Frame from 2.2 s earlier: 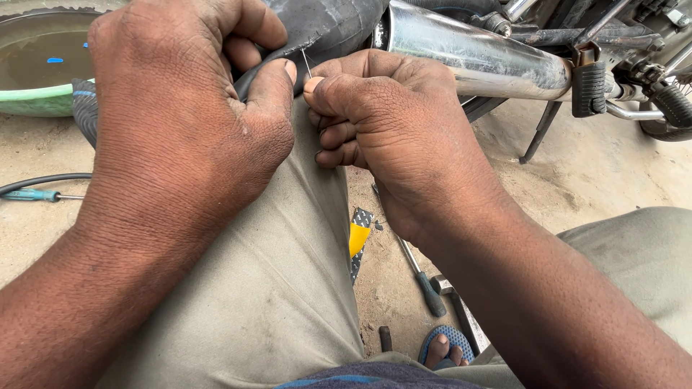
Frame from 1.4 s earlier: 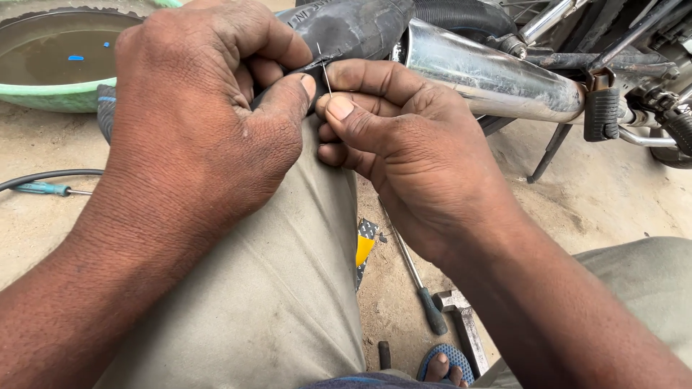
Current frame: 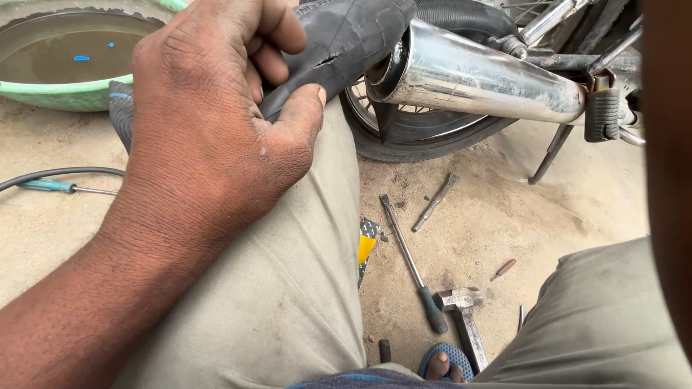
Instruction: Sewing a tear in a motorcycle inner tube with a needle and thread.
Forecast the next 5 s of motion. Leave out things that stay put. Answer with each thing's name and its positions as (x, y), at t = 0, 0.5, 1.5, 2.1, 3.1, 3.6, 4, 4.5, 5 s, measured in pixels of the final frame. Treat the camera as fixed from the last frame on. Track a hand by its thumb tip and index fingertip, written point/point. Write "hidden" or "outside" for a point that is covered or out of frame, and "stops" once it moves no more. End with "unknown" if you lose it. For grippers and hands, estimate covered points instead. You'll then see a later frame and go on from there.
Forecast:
black rubber inner tube: (324, 54) (336, 50) (320, 51) (315, 49) (323, 47) (325, 45) (322, 49) (339, 40) (338, 38)
sewing needle with black thread: hidden hidden (342, 41) (331, 33) (317, 65) (320, 65) (320, 61) (326, 62) (339, 95)
left hand: (309, 90)/(287, 53) (317, 92)/(303, 60) (306, 81)/(288, 62) (304, 83)/(289, 65) (291, 78)/(280, 78) (280, 45)/(279, 53) (276, 60)/(292, 12) (284, 57)/(297, 27) (287, 60)/(302, 29)

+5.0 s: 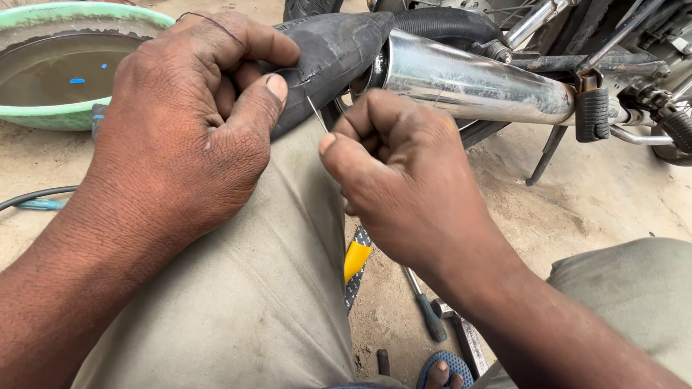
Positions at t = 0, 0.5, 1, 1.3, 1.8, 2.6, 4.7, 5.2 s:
sewing needle with black thread: (318, 116) (350, 101) (382, 86) (402, 77) (299, 95) (301, 93) hidden (385, 59)
left hand: (266, 86)/(279, 56) (270, 91)/(281, 60) (293, 102)/(273, 66) (278, 102)/(264, 78) (274, 95)/(260, 80) (281, 98)/(265, 81) (275, 98)/(269, 75) (279, 104)/(277, 80)
right hand: (333, 143)/(344, 166) outside (628, 46)/(627, 29) (420, 57)/(411, 53) (309, 109)/(304, 122) (314, 103)/(315, 122) unknown

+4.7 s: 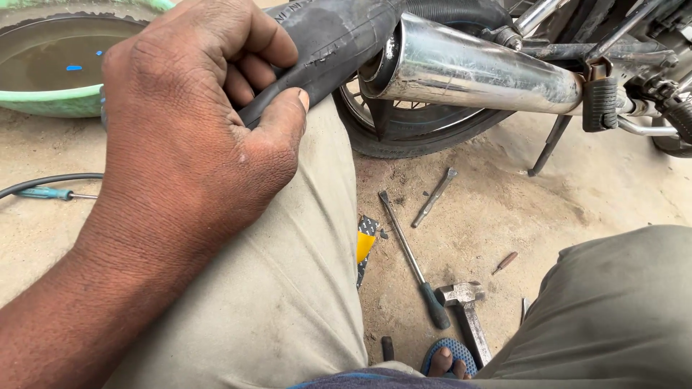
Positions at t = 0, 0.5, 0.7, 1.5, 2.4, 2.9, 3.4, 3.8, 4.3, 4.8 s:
black rubber inner tube: (319, 52) (326, 59) (314, 62) (311, 69) (312, 97) (315, 63) (323, 60) (314, 51) (307, 57) (326, 58)
sewing needle with black thread: hidden (402, 53) (341, 56) (322, 60) (316, 102) (306, 80) (306, 83) (302, 76) hidden hidden
left hand: (285, 92)/(279, 67) (289, 99)/(287, 73) (291, 94)/(285, 83) (288, 93)/(287, 92) (277, 88)/(281, 96) (279, 101)/(297, 30) (281, 98)/(291, 47) (272, 84)/(294, 48) (284, 99)/(280, 55) (290, 89)/(277, 70)

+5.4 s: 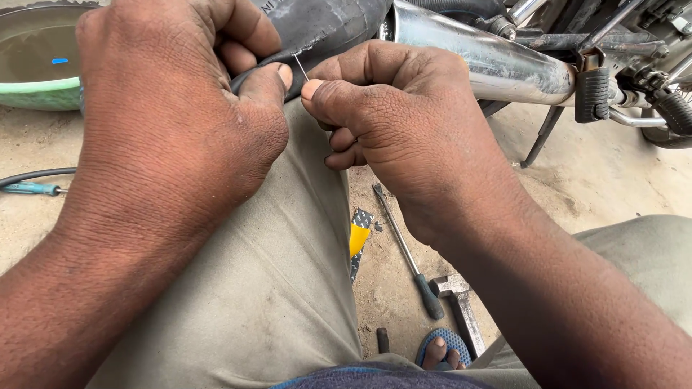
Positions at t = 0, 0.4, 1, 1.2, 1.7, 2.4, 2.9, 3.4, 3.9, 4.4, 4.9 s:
black rubber inner tube: (305, 35) (305, 34) (308, 27) (311, 24) (302, 29) (310, 23) (322, 32) (309, 34) (299, 37) (300, 39) (305, 53)
sewing needle with black thread: (302, 68) (300, 64) (298, 60) (299, 53) (297, 41) hidden hidden hidden (315, 29) (312, 34) (303, 28)
left hand: (277, 65)/(265, 63) (278, 68)/(267, 64) (271, 67)/(266, 60) (269, 66)/(274, 62) (277, 70)/(269, 58) (286, 72)/(271, 49) (298, 69)/(286, 52) (264, 63)/(278, 45) (278, 59)/(273, 69) (282, 55)/(274, 65) (280, 66)/(274, 64)
right hand: (312, 88)/(306, 93) (318, 76)/(320, 88) (305, 77)/(300, 88) (305, 72)/(302, 80) (310, 84)/(327, 48) outside/(378, 8) (521, 19)/(505, 30) outside/(373, 2) outside/(322, 15) (324, 0)/outside outside/(307, 19)

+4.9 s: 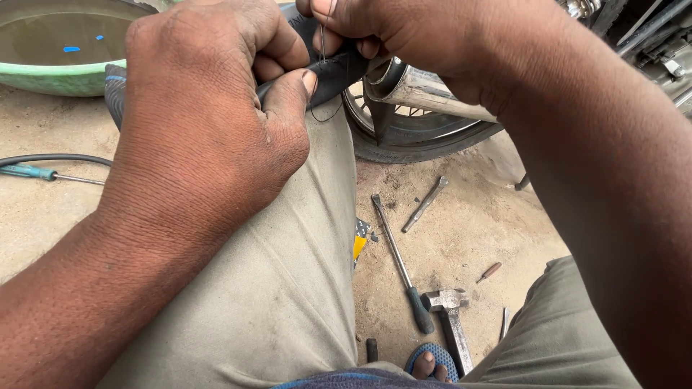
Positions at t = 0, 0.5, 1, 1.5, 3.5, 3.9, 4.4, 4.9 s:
black rubber inner tube: (327, 67) (325, 76) (325, 40) (334, 46) (337, 41) (338, 42) (331, 39) (334, 35)
sewing needle with black thread: (323, 41) (326, 76) (311, 47) (321, 69) hidden (367, 83) (332, 67) (331, 69)
left hand: (302, 77)/(297, 75) (306, 79)/(294, 83) (292, 80)/(304, 7) (295, 84)/(304, 25) (302, 79)/(295, 47) (297, 76)/(294, 60) (302, 73)/(291, 67) (300, 74)/(289, 67)
right hand: (320, 8)/(328, 33) (312, 49)/(328, 58) (339, 82)/(343, 111) unknown

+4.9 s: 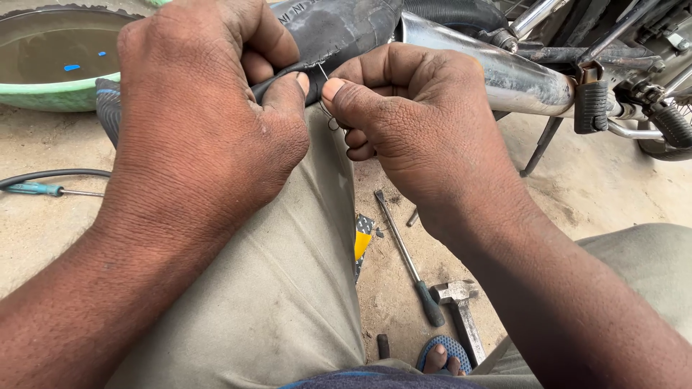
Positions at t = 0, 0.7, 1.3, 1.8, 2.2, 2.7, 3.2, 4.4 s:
sewing needle with black thread: (323, 72) (321, 70) (319, 71) (315, 65) (317, 71) (316, 71) (309, 50) (308, 44)
left hand: (293, 79)/(282, 72) (293, 81)/(281, 76) (288, 80)/(282, 72) (281, 76)/(277, 62) (285, 76)/(287, 58) (274, 76)/(282, 67) (280, 72)/(285, 66) (287, 76)/(288, 64)
right hand: (332, 89)/(330, 94) (331, 83)/(337, 102) (329, 80)/(330, 95) (324, 75)/(331, 90) (318, 83)/(313, 101) (315, 87)/(309, 103) (311, 67)/(308, 85) (310, 90)/(324, 51)

